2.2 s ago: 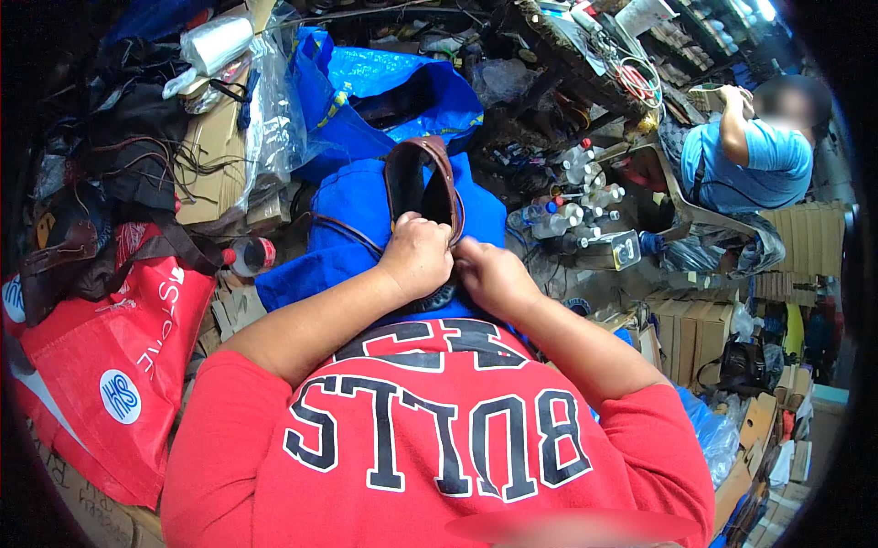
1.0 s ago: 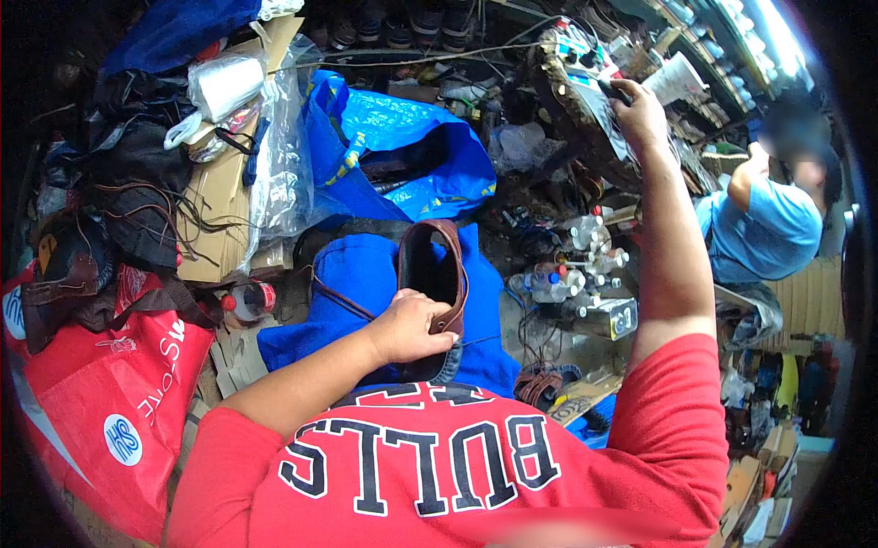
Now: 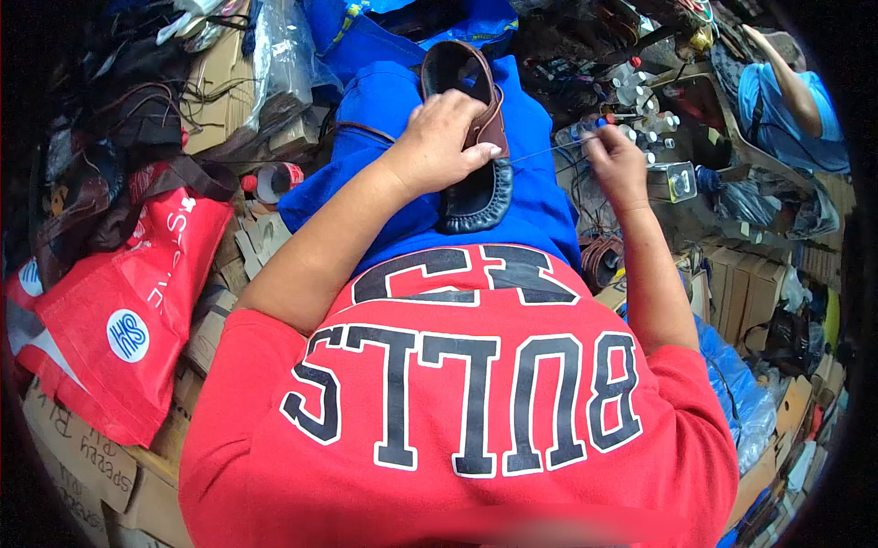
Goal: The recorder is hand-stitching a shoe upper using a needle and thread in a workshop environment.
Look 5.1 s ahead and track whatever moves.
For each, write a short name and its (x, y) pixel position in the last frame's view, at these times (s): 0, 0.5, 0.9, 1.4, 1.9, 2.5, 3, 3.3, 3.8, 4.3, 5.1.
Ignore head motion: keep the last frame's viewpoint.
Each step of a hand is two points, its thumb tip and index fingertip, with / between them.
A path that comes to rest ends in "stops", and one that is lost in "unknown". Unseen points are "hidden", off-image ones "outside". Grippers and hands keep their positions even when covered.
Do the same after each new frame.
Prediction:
needle with dark thread: (573, 142) (718, 196) (660, 177) (508, 151) (522, 150) (540, 152) (527, 153) (537, 156) (543, 146) (536, 155) (535, 144)
left hand: (495, 148)/(485, 121) (480, 147)/(457, 134) (478, 152)/(452, 139) (477, 152)/(451, 139) (470, 141)/(507, 131) (492, 146)/(515, 135) (496, 146)/(517, 135) (495, 143)/(518, 134) (497, 143)/(521, 134) (498, 147)/(521, 136) (490, 149)/(519, 137)
right hand: (592, 142)/(594, 147) (752, 195)/(748, 194) (685, 151)/(688, 128) (534, 165)/(518, 149) (540, 156)/(526, 146) (547, 159)/(537, 150) (527, 159)/(521, 150) (536, 157)/(535, 148) (542, 149)/(540, 143) (538, 159)/(536, 152) (541, 145)/(534, 139)

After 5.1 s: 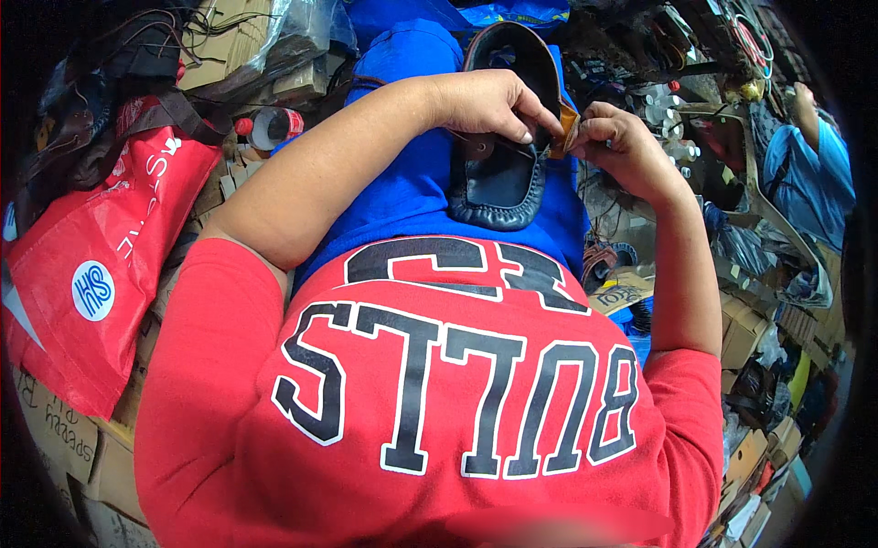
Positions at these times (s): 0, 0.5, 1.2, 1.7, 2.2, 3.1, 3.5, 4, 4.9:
brown and black leather shoe upper: (506, 140) (505, 141) (506, 137) (508, 140) (507, 149) (508, 150) (516, 130) (523, 130) (518, 123)
needle with dark thread: (571, 151) (571, 154) (577, 148) (574, 162) (571, 158) (559, 160) (566, 166) (546, 177) (541, 173)
left hand: (523, 143)/(555, 138) (532, 144)/(559, 134) (529, 141)/(563, 134) (532, 148)/(558, 139) (520, 157)/(557, 145) (532, 157)/(556, 144) (512, 168)/(529, 150) (513, 181)/(523, 172) (511, 173)/(522, 164)
right hand: (577, 153)/(572, 145) (581, 162)/(580, 154) (594, 150)/(586, 143) (582, 166)/(573, 156) (579, 160)/(571, 157) (579, 161)/(564, 159) (587, 171)/(567, 117) (598, 173)/(591, 152) (592, 165)/(585, 146)

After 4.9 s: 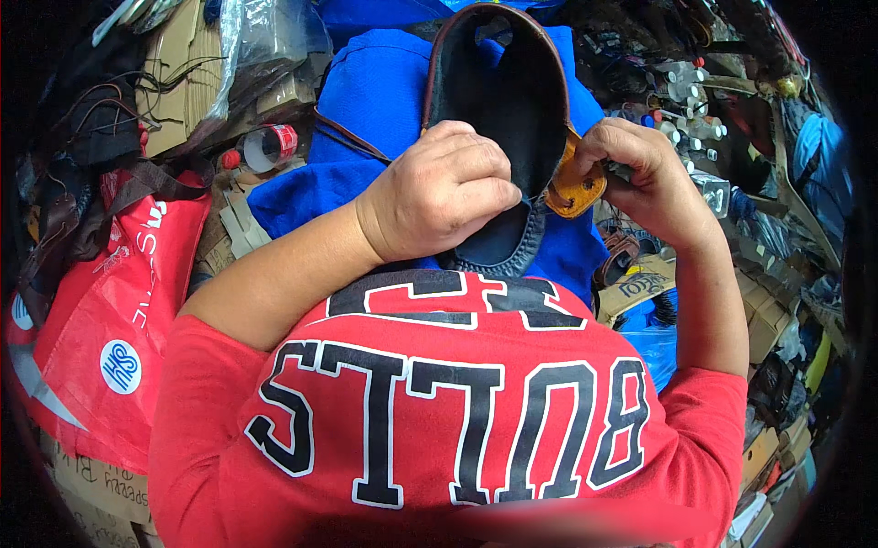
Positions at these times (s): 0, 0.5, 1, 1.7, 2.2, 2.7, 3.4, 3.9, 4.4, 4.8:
brown and black leather shoe upper: (505, 144) (499, 157) (496, 154) (486, 144) (496, 131) (498, 128) (501, 125) stops
needle with dark thread: (535, 200) (566, 179) (535, 161) (461, 166) hidden hidden (512, 150) (514, 138) stops
left hand: (499, 204)/(510, 198) (517, 172)/(531, 161) (517, 155)/(536, 142) (458, 171)/(484, 137) unknown
right hand: (598, 185)/(587, 168) (577, 189)/(580, 158) (560, 174)/(551, 162) (559, 167)/(540, 157) (566, 159)/(546, 146) (564, 164)/(547, 145) (570, 145)/(550, 129) (563, 131)/(549, 124) stops

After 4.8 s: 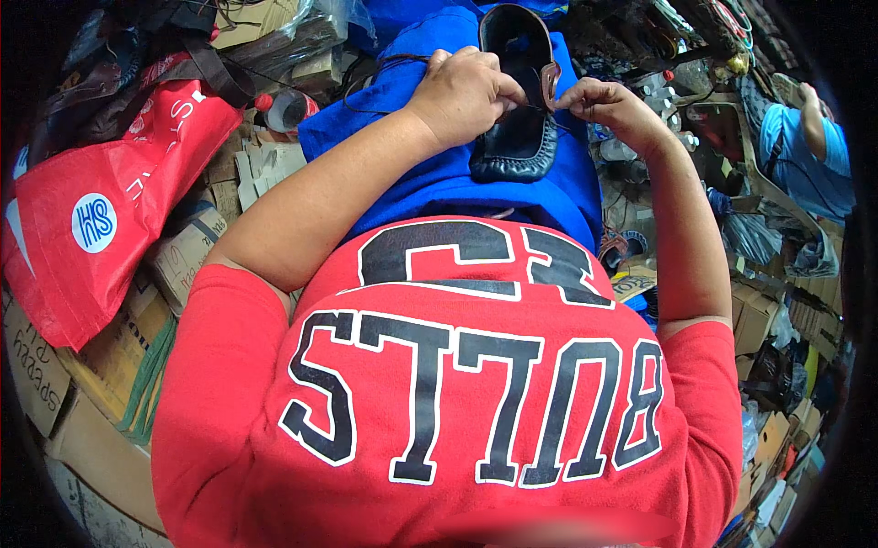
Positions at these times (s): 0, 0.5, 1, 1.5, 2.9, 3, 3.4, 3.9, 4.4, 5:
left hand: (505, 105)/(516, 102) (510, 132)/(518, 117) (512, 105)/(522, 106) (513, 103)/(522, 102) (506, 123)/(519, 116) (506, 125)/(519, 117) (503, 127)/(518, 117) (512, 120)/(520, 116) stops
right hand: (574, 115)/(560, 109) (574, 128)/(557, 110) (572, 127)/(554, 111) (571, 129)/(554, 114) (585, 126)/(557, 97) (584, 128)/(563, 101) (575, 138)/(577, 117) (576, 137)/(577, 117) (581, 139)/(577, 119) (578, 135)/(575, 107)

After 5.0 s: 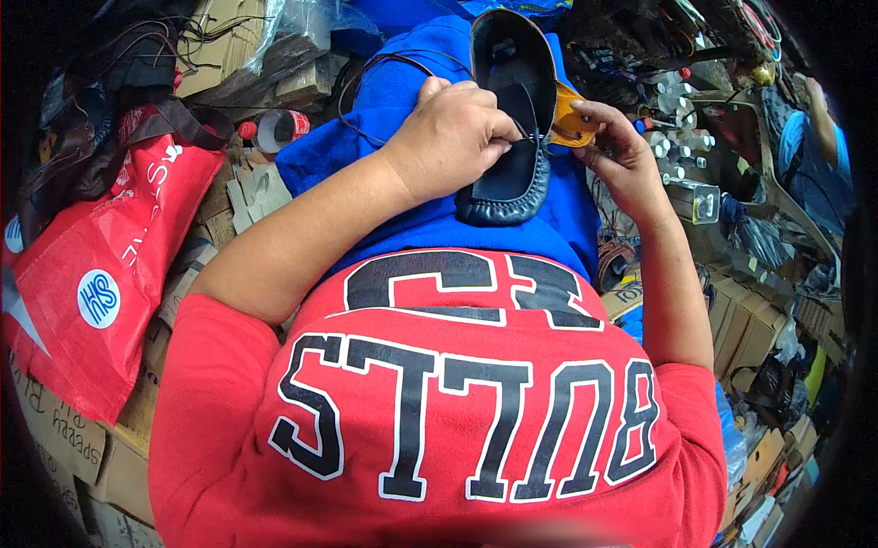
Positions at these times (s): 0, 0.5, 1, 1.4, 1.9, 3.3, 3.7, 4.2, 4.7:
left hand: (501, 146)/(512, 140) (499, 154)/(510, 145) (505, 126)/(517, 126) (497, 135)/(517, 134) (498, 133)/(517, 131) (497, 118)/(520, 122) (489, 126)/(510, 122) (506, 113)/(514, 114) (494, 133)/(506, 126)
right hand: (578, 153)/(576, 123) (575, 152)/(565, 140) (575, 150)/(560, 136) (577, 154)/(566, 143) (576, 152)/(563, 143) (573, 148)/(554, 131) (573, 144)/(558, 125) (565, 148)/(547, 127) (584, 132)/(534, 97)

